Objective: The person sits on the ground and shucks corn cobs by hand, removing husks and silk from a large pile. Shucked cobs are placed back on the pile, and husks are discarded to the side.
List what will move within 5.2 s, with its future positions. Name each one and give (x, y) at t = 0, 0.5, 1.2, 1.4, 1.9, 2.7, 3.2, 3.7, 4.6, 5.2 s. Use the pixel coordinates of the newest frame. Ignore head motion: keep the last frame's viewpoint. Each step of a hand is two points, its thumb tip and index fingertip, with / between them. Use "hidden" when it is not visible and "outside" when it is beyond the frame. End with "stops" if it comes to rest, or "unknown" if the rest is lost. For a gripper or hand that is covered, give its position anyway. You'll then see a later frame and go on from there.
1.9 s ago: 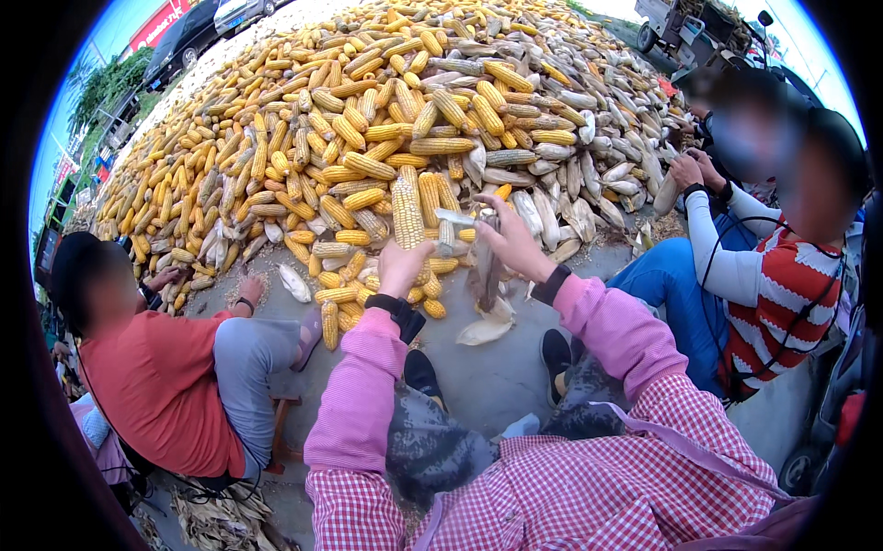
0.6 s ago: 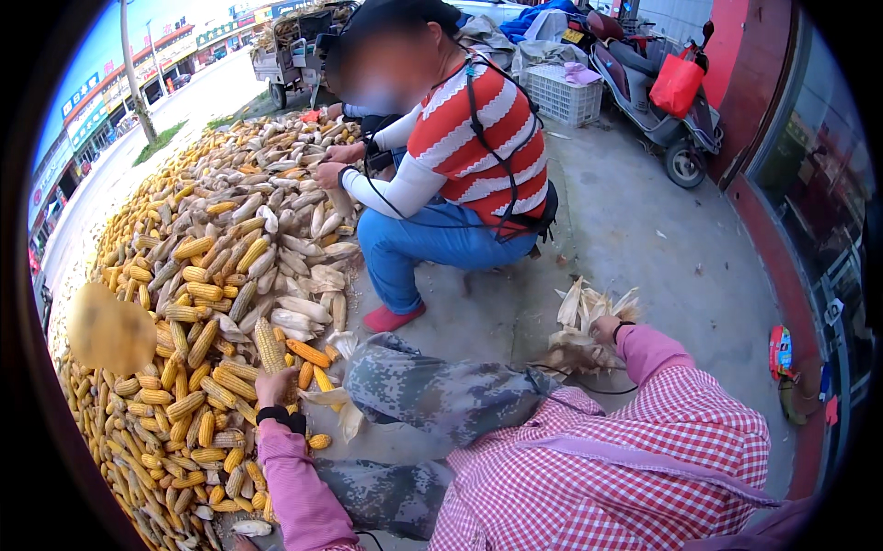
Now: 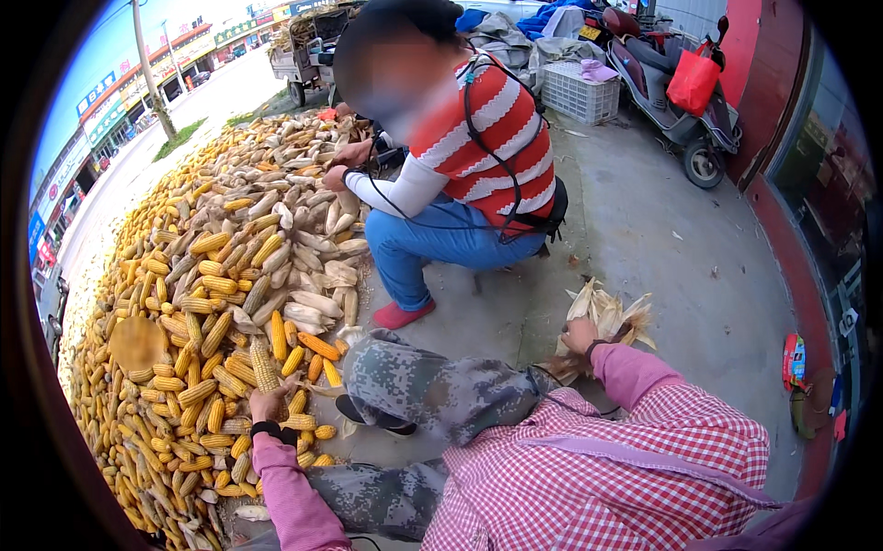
pale yellow shucked corn cob: (263, 365) (252, 387) (251, 410) (248, 432) (246, 405) (252, 387) (248, 389) (242, 408) (240, 415) (247, 408)
cream-colored loose corn husk: (344, 420) (344, 420) (344, 420) (397, 352) hidden hidden hidden hidden hidden hidden
left hand: (285, 386)/(279, 388) (278, 406)/(270, 411) (277, 430)/(265, 429) (274, 449)/(259, 446) (269, 422)/(250, 431) (271, 412)/(256, 412) (266, 414)/(255, 414) (262, 427)/(250, 429) (260, 425)/(249, 432) (260, 418)/(250, 425)
right hand: (563, 337)/(568, 331) (571, 341)/(573, 337) (480, 351)/(471, 342) (442, 363)/(428, 353) (475, 359)/(478, 361) (411, 413)/(414, 412) (403, 446)/(405, 444) (406, 471)/(407, 468) (405, 472)/(406, 468) (401, 465)/(402, 461)

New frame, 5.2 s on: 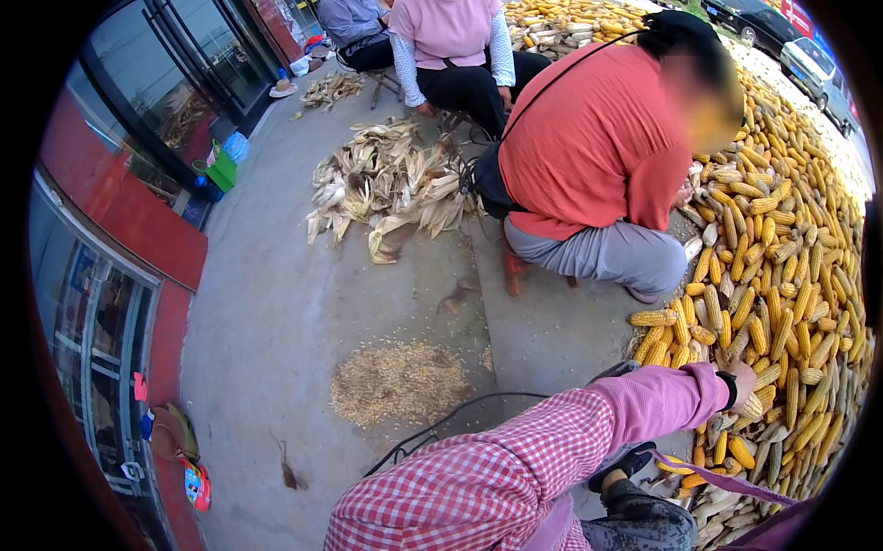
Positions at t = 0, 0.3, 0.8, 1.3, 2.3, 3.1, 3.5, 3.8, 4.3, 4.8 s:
pale yellow shucked corn cob: (746, 405) (744, 411) (743, 412) (741, 420) (713, 522) (665, 545) (648, 550) outside outside outside
left hand: (733, 410)/(737, 389) (728, 417)/(735, 396) (728, 416)/(735, 392) (720, 425)/(740, 400) (716, 500)/(728, 510) (725, 532)/(752, 522) (741, 515)/(761, 507) (752, 498)/(758, 490) (782, 477)/(757, 500) (793, 460)/(775, 492)
right hand: (591, 446)/(591, 446) (591, 447)/(591, 446) (589, 446)/(589, 445) (577, 527)/(579, 527) (692, 540)/(717, 543) outside outside outside outside outside

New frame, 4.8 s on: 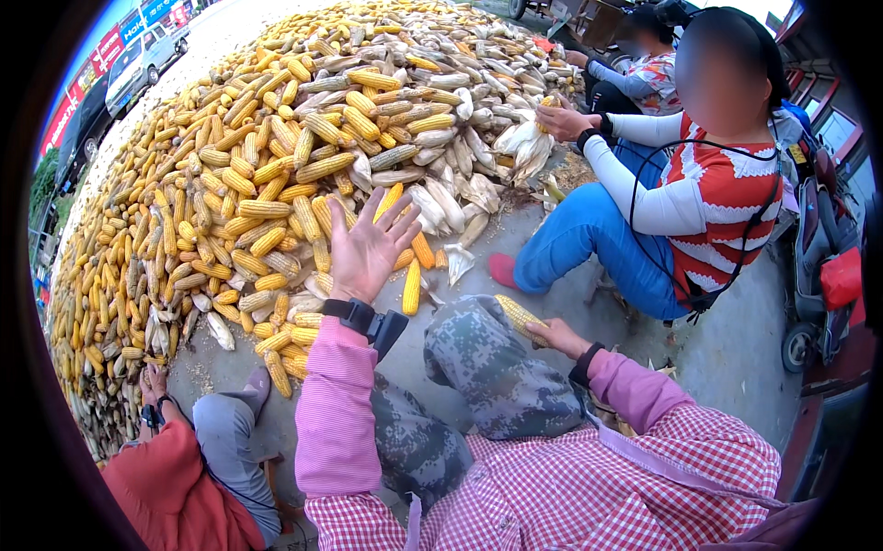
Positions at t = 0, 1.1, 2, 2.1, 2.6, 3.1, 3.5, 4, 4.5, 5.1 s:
left hand: (330, 201)/(386, 189) (359, 215)/(370, 226) (361, 227)/(363, 225) (362, 227)/(364, 225) (362, 231)/(365, 229) (365, 224)/(371, 232) (356, 227)/(361, 229) (349, 236)/(329, 232) stops
right hand: (527, 325)/(528, 337) (573, 394)/(578, 392) (559, 390)/(561, 386) (567, 391)/(569, 388) (574, 397)/(577, 396) (566, 389)/(567, 386) (571, 381)/(569, 381) (564, 381)/(563, 380) (564, 376)/(566, 375) (555, 370)/(552, 369)

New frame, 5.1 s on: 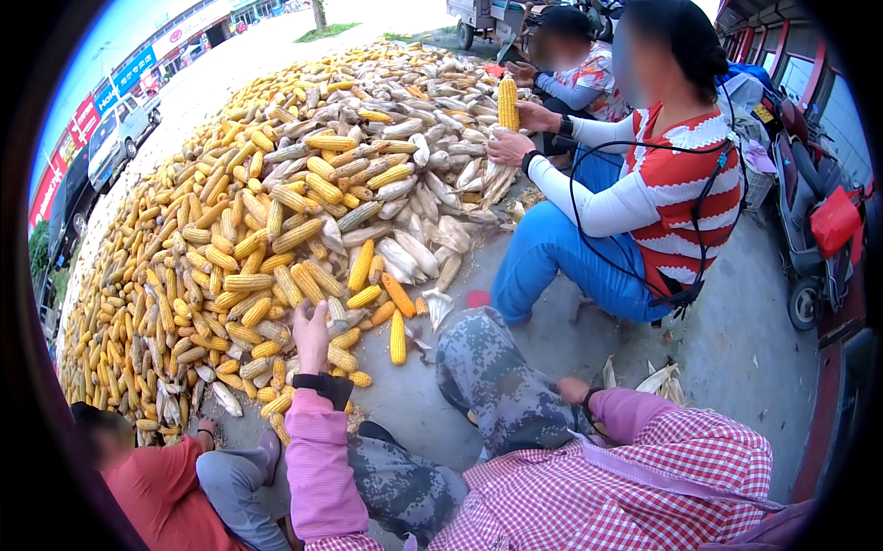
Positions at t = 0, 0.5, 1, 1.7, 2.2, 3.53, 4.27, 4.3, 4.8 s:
pale yellow shucked corn cob: hidden hidden hidden hidden hidden (379, 285) (337, 271) (335, 272) (303, 282)
left hand: (320, 302)/(309, 300) (319, 302)/(307, 300) (322, 300)/(310, 298) (322, 303)/(311, 301) (326, 302)/(315, 300) (332, 280)/(343, 276) (296, 287)/(312, 285) (293, 289)/(308, 287) (276, 289)/(266, 289)
right hand: (551, 392)/(548, 391) (553, 394)/(550, 393) (548, 392)/(548, 386) (542, 397)/(540, 392) (544, 374)/(542, 375) (440, 269)/(449, 299) (466, 235)/(425, 256) (467, 234)/(426, 255) (470, 165)/(376, 191)

